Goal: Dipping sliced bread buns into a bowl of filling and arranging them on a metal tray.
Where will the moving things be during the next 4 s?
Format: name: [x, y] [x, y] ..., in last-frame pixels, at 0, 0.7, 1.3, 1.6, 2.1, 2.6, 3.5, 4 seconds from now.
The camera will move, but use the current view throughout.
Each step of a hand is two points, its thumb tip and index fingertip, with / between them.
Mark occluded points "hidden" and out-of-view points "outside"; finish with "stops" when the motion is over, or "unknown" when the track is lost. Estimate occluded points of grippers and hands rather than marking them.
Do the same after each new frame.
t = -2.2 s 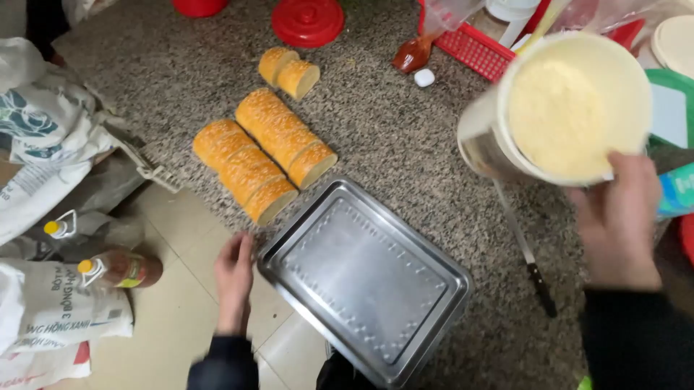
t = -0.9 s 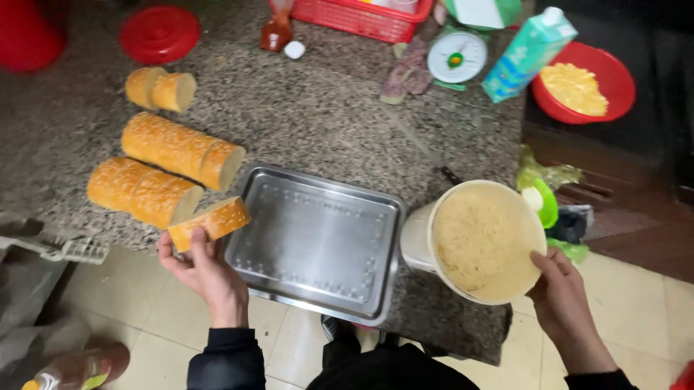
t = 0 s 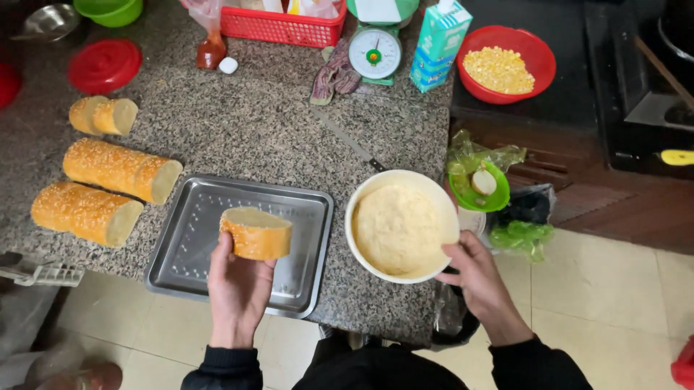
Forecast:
white plastic bucket of filling: [401, 226] [389, 241] stops
sesame bread slice: [256, 233] [403, 228] [406, 230] [402, 231] [375, 226] [364, 232] [362, 234] [350, 226]
left hand: [225, 235]/[245, 213] [406, 257]/[412, 203] [417, 258]/[411, 209] [416, 255]/[406, 209] [363, 242]/[369, 182] [341, 241]/[359, 185] [336, 241]/[356, 188] [326, 240]/[332, 182]
right hand: [445, 244]/[441, 244] [437, 251]/[426, 259] [466, 257]/[452, 270] [471, 255]/[458, 267] [466, 237]/[466, 233] [398, 247]/[397, 234] [400, 264]/[398, 253] [386, 271]/[394, 258]

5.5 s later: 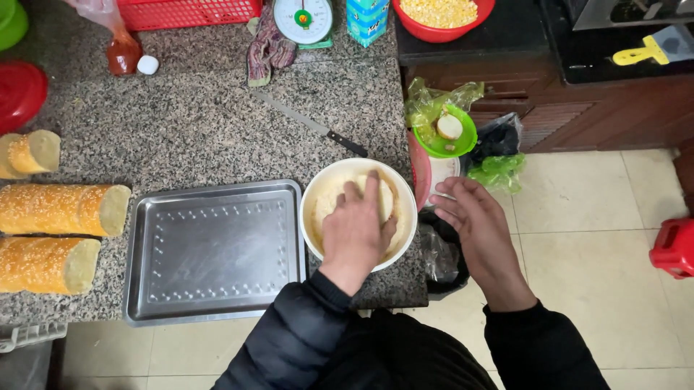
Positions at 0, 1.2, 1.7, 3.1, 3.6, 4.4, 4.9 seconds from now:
sesame bread slice: [376, 199] [382, 207] [341, 207] [314, 230] [235, 255] [148, 243] [185, 208]
left hand: [393, 221]/[372, 176] [399, 230]/[380, 185] [327, 230]/[316, 169] [296, 264]/[286, 193] [217, 291]/[205, 227] [127, 256]/[109, 241] [152, 226]/[147, 211]
right hand: [457, 184]/[447, 181] [451, 186]/[439, 184] [400, 213]/[396, 195] [388, 225]/[378, 221] [273, 282]/[252, 253] [173, 251]/[194, 236] [208, 205]/[229, 206]

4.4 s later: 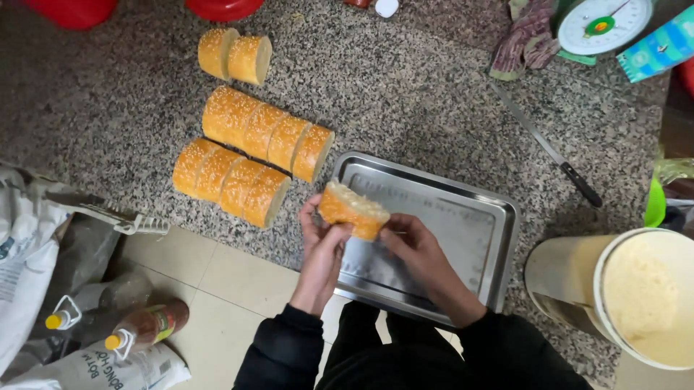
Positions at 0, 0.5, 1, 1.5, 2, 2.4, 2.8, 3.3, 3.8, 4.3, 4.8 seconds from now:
sesame bread slice: [354, 211] [374, 181] [371, 178] stops
sesame bread slice: [312, 153] [312, 153] [312, 153] [312, 153] [313, 151] [358, 173] [555, 232] outside [670, 291] [676, 295] outside
left hand: [348, 224]/[319, 194] [362, 195]/[343, 171] [359, 197]/[338, 172] [306, 201]/[302, 194] [304, 183]/[302, 176] [351, 191]/[318, 161] [568, 276]/[514, 181] outside [672, 322]/[674, 260] [679, 325]/[681, 260] outside
right hand: [381, 233]/[388, 218] [395, 186]/[401, 190] [391, 181]/[399, 186] [353, 119]/[366, 112] [315, 138]/[323, 116] [392, 188]/[406, 141] [570, 279]/[584, 227] outside outside outside outside

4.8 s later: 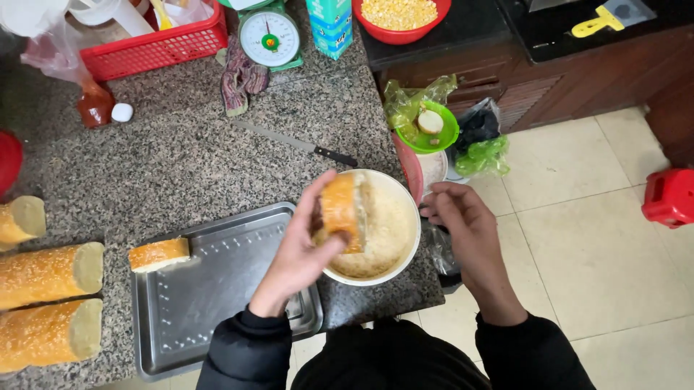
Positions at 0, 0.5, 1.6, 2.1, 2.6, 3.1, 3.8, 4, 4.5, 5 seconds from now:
sesame bread slice: [344, 213] [319, 205] [250, 188] [358, 220] [360, 215] [362, 218] [323, 212] [328, 217] [318, 206] [314, 203]
left hand: [348, 241]/[332, 170] [298, 230]/[291, 168] [257, 206]/[193, 157] [366, 255]/[365, 200] [369, 247]/[367, 195] [370, 251]/[369, 201] [303, 235]/[301, 174] [298, 239]/[304, 174] [293, 230]/[295, 170] [294, 227]/[289, 169]
right hand: [442, 196]/[434, 188] [376, 236]/[366, 216] [407, 225]/[410, 217] [400, 237]/[412, 245] [435, 213]/[429, 235] [444, 207]/[436, 221] [389, 220]/[386, 202] [369, 231]/[361, 212] [381, 234]/[380, 228] [362, 240]/[358, 244]

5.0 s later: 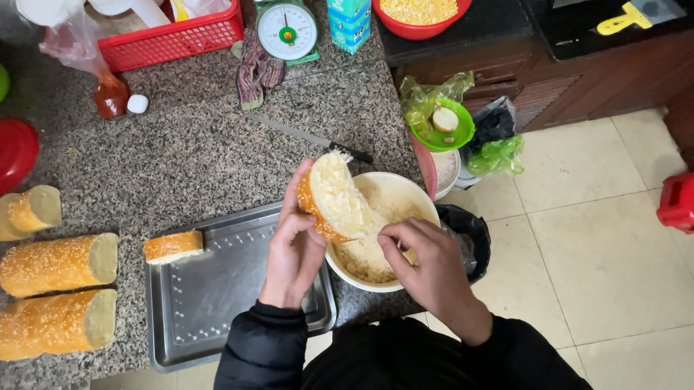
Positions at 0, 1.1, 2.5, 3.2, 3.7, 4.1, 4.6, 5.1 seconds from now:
sesame bread slice: [333, 197] [352, 211] [386, 220] [386, 215] [369, 216] [356, 221] [361, 224] [343, 221]
left hand: [312, 221]/[307, 163] [328, 238]/[322, 169] [393, 253]/[393, 197] [390, 250]/[391, 191] [372, 251]/[361, 173] [331, 239]/[333, 174] [343, 242]/[342, 177] [322, 238]/[324, 177]
right hand: [381, 236]/[377, 241] [414, 195]/[419, 170] [466, 184]/[459, 176] [467, 187]/[459, 183] [453, 189]/[450, 182] [393, 220]/[391, 205] [396, 223]/[392, 217] [397, 232]/[393, 222]

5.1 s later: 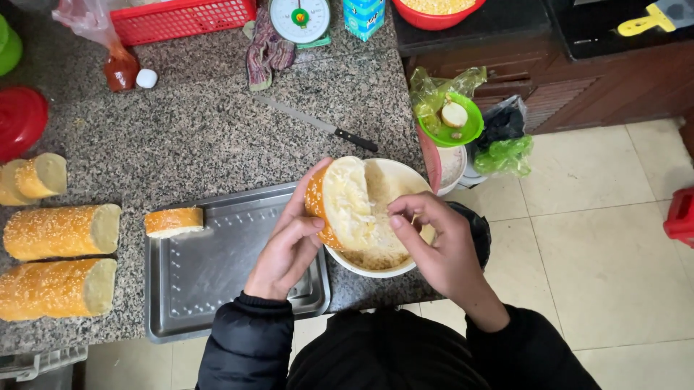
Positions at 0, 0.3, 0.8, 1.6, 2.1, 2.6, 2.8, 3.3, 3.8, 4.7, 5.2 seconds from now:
sesame bread slice: [340, 204] [348, 208] [334, 200] [231, 239] [233, 223] [228, 209] stops
sesame bread slice: [91, 287] [91, 287] [91, 287] [91, 287] [91, 287] [91, 287] [91, 287] [91, 287] [83, 280] [222, 244] [392, 212]
left hand: [319, 220]/[325, 159] [325, 224]/[332, 160] [312, 217]/[316, 158] [224, 258]/[193, 235] [215, 238]/[209, 230] [224, 237]/[206, 216] [216, 237]/[199, 213] [91, 326]/[105, 329] [85, 278]/[97, 308] [245, 277]/[201, 207] [390, 245]/[400, 183]
right hand: [394, 218]/[391, 208] [394, 207]/[406, 195] [382, 239]/[382, 229] [288, 271]/[290, 232] [257, 213]/[275, 210] [249, 199]/[268, 198] [251, 199]/[267, 198] [240, 199]/[252, 188] [217, 225]/[219, 215] [280, 280]/[288, 208] [483, 197]/[483, 183]

